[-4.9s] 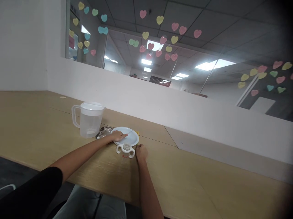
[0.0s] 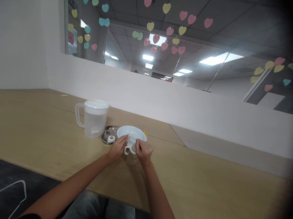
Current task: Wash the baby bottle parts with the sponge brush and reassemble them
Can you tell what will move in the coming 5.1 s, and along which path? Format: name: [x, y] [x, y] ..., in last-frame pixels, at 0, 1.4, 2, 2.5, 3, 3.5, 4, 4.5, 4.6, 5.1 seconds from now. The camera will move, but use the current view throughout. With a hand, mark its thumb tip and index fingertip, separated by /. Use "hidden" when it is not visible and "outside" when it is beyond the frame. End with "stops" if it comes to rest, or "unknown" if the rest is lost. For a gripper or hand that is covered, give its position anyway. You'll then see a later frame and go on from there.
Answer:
right hand: [137, 140]/[136, 142] [136, 149]/[134, 144] [134, 147]/[136, 143] [133, 147]/[131, 144] [134, 144]/[135, 139] [134, 146]/[133, 139] [130, 146]/[128, 140] [125, 147]/[122, 143] [124, 147]/[121, 143] [126, 143]/[123, 140]

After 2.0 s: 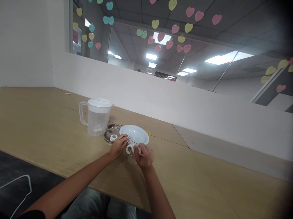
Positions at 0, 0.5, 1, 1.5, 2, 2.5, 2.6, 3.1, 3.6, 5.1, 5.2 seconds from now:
right hand: [136, 147]/[139, 143] [136, 147]/[134, 143] [137, 144]/[138, 139] [137, 146]/[136, 138] [132, 146]/[131, 140] [127, 147]/[125, 143] [127, 146]/[124, 142] [129, 143]/[126, 139] [128, 145]/[124, 141] [121, 155]/[119, 154] [120, 158]/[117, 159]

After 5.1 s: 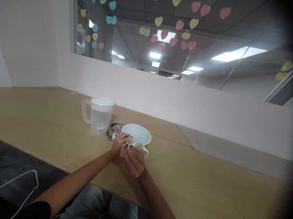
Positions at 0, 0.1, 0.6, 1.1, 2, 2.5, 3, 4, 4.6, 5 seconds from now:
right hand: [122, 153]/[120, 151] [121, 156]/[118, 156] [120, 160]/[118, 161] [117, 163]/[116, 162] [119, 163]/[117, 162] [118, 163]/[117, 161] [119, 162]/[117, 161] [125, 153]/[121, 150] [127, 146]/[123, 143] [129, 142]/[125, 140]

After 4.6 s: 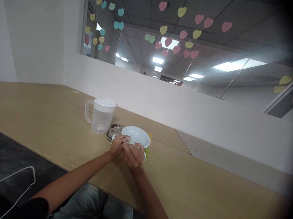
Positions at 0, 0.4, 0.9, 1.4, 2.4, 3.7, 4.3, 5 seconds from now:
thin wire straw brush: hidden hidden hidden hidden [127, 152] [152, 141] [149, 141] [148, 139]
clear bottle straw with round cap: [127, 141] [128, 140] [127, 143] [128, 143] [129, 144] [132, 135] [140, 128] [140, 141]
left hand: [128, 140]/[131, 140] [127, 140]/[131, 140] [129, 142]/[131, 142] [130, 142]/[133, 142] [130, 141]/[133, 140] [132, 136]/[130, 138] [143, 131]/[144, 132] [143, 144]/[144, 146]
right hand: [127, 148]/[123, 145] [129, 144]/[125, 141] [126, 147]/[123, 145] [123, 152]/[122, 150] [122, 158]/[122, 156] [153, 140]/[152, 140] [148, 141]/[146, 142] [148, 141]/[146, 144]

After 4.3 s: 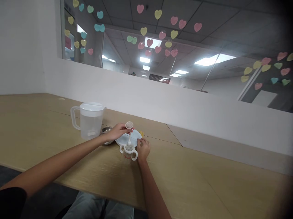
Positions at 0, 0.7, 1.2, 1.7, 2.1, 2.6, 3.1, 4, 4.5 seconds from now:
thin wire straw brush: [136, 138] [134, 137] [131, 137] [128, 139] [122, 137] stops
clear bottle straw with round cap: [130, 128] [131, 140] [130, 147] [130, 147] [130, 147] [130, 147] [130, 147] [129, 147] hidden
white bottle collar with nipple: [105, 140] [105, 140] [107, 139] [108, 139] [109, 131] [118, 167] [115, 174] [136, 140] [129, 144]
left hand: [132, 130]/[133, 131] [133, 142]/[135, 144] [113, 136]/[118, 133] [109, 138]/[110, 136] [108, 133]/[109, 131] [112, 164]/[114, 161] [111, 158]/[113, 165] [132, 154]/[129, 137] [130, 152]/[127, 139]
right hand: [139, 139]/[138, 140] [140, 139]/[138, 142] [140, 139]/[138, 141] [140, 138]/[138, 140] [148, 137]/[145, 136] [123, 160]/[117, 156] [122, 177]/[124, 163] [138, 139]/[142, 139] [131, 145]/[134, 142]

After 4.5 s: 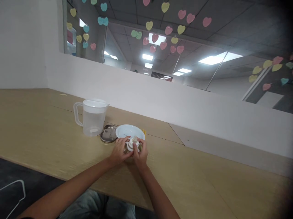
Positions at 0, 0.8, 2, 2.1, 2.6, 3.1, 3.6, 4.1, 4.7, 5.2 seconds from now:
right hand: [135, 144]/[137, 141] [134, 150]/[132, 151] [133, 144]/[138, 136] [132, 144]/[137, 136] [131, 144]/[138, 135] [130, 143]/[136, 138] [134, 146]/[135, 138] [132, 146]/[137, 136] [132, 146]/[135, 140] [132, 146]/[134, 141]

